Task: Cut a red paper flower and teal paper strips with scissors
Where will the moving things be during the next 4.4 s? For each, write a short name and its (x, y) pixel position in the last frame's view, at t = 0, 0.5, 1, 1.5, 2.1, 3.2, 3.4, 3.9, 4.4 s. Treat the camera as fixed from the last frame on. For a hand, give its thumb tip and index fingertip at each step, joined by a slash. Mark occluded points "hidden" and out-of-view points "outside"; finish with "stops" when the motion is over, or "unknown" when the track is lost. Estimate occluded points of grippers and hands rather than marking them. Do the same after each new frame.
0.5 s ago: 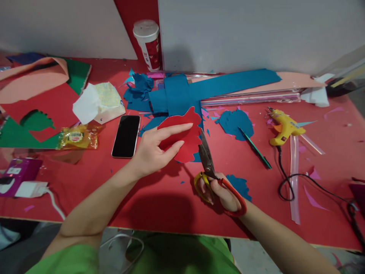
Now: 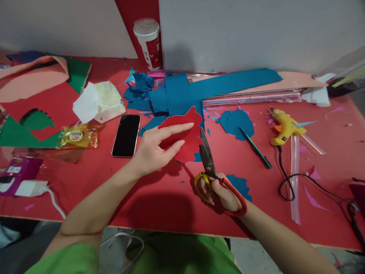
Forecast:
red paper flower cutout: (182, 135) (181, 135) (177, 133) (176, 133) (175, 133) (174, 133) (174, 132) stops
left hand: (181, 141)/(191, 126) (179, 141)/(190, 125) (175, 139)/(186, 122) (174, 139)/(190, 123) (173, 138)/(190, 123) (173, 139)/(189, 123) (173, 139)/(189, 121) (173, 137)/(188, 119) (176, 138)/(186, 118)
right hand: (213, 179)/(208, 197) (211, 181)/(211, 199) (210, 183)/(212, 197) (210, 184)/(212, 198) (210, 184)/(212, 198) (210, 185)/(213, 198) stops

